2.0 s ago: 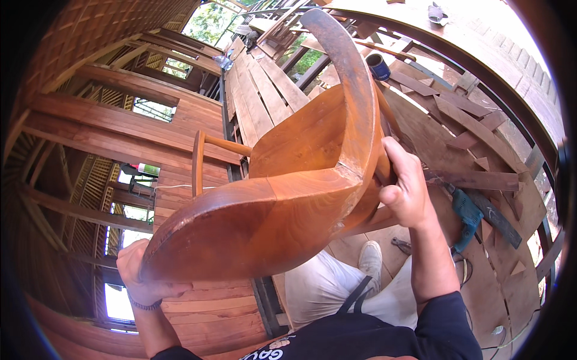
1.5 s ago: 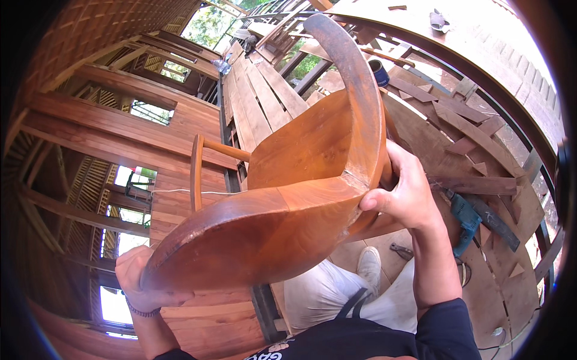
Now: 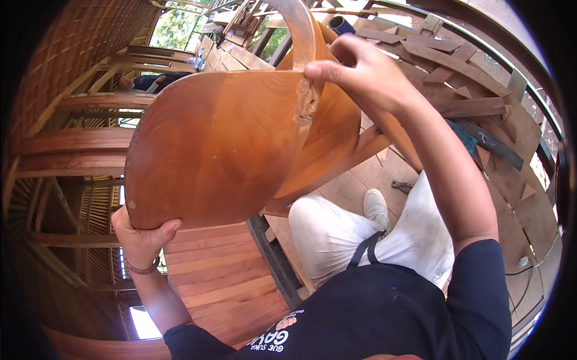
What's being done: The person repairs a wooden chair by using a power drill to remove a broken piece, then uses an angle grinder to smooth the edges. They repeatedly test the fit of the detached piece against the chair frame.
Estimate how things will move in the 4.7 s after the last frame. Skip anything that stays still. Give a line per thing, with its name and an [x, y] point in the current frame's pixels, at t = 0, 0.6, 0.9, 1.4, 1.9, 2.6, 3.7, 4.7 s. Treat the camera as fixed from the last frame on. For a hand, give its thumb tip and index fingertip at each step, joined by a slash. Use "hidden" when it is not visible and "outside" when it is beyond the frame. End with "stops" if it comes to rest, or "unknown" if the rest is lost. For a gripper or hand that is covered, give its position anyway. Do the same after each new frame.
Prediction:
left hand: [182, 221]/[158, 203] [182, 219]/[160, 201] [180, 216]/[154, 195] [183, 222]/[159, 201] [186, 204]/[147, 167] [199, 168]/[161, 152] [205, 199]/[193, 175] [184, 184]/[149, 158]
right hand: [309, 73]/[333, 64] [244, 86]/[298, 75] [244, 87]/[284, 77] [319, 130]/[288, 82] [314, 91]/[298, 73] [320, 120]/[272, 73] [351, 89]/[326, 50] [292, 107]/[270, 102]

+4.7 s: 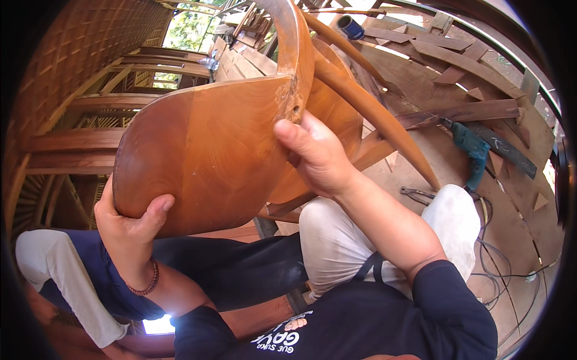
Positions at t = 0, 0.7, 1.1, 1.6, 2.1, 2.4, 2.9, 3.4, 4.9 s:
curved wooden chair backrest: [206, 155] [207, 144] [201, 144] [206, 144] [204, 143] [198, 141] [190, 136] [205, 149] [204, 149]
left hand: [172, 194]/[142, 166] [155, 197]/[121, 166] [150, 199]/[115, 166] [155, 197]/[120, 163] [154, 189]/[122, 155] [144, 178]/[124, 149] [134, 160]/[121, 133] [164, 184]/[135, 153] [160, 192]/[125, 163]
right hand: [280, 113]/[263, 108] [266, 117]/[250, 112] [259, 125]/[251, 118] [265, 163]/[248, 131] [265, 169]/[250, 133] [262, 173]/[247, 139] [251, 184]/[237, 150] [268, 181]/[253, 149] [265, 175]/[252, 151]

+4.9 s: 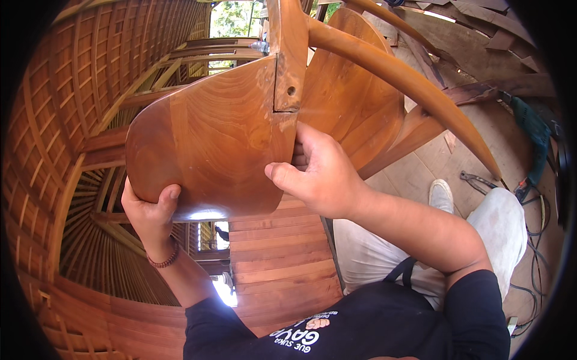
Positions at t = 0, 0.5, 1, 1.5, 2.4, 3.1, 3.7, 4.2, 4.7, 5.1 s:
curved wooden chair backrest: [215, 144] [215, 147] [213, 150] [214, 152] [215, 144] [215, 152] [221, 155] [211, 179] [292, 67] [254, 134]
left hand: [176, 186]/[153, 162] [180, 186]/[156, 164] [171, 191]/[154, 163] [178, 193]/[157, 170] [179, 184]/[157, 162] [190, 182]/[167, 158] [189, 177]/[168, 157] [200, 177]/[189, 144] [159, 199]/[162, 191] [216, 181]/[229, 162]
right hand: [273, 166]/[266, 139] [275, 164]/[264, 141] [270, 176]/[262, 150] [276, 171]/[263, 140] [275, 165]/[259, 133] [295, 126]/[287, 109] [294, 110]/[287, 91] outside outside outside

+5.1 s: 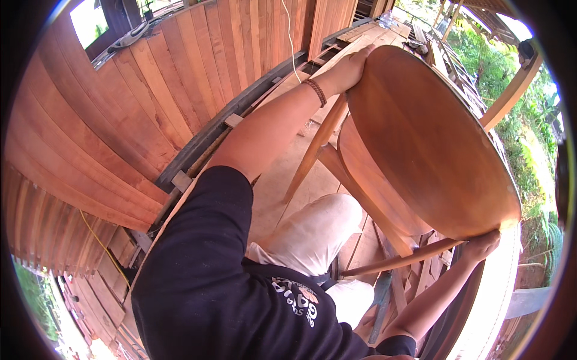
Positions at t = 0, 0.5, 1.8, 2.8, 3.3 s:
curved wooden chair backrest: [431, 144] [431, 142] [466, 203] [476, 206] [478, 205]
left hand: [369, 45]/[374, 54] [370, 43]/[375, 59] [493, 207]/[504, 174] [491, 193]/[501, 158] [492, 192]/[503, 155]
right hand: [500, 234]/[490, 214] [492, 227]/[486, 219] [502, 237]/[492, 216] [477, 237]/[475, 209] [478, 237]/[476, 209]

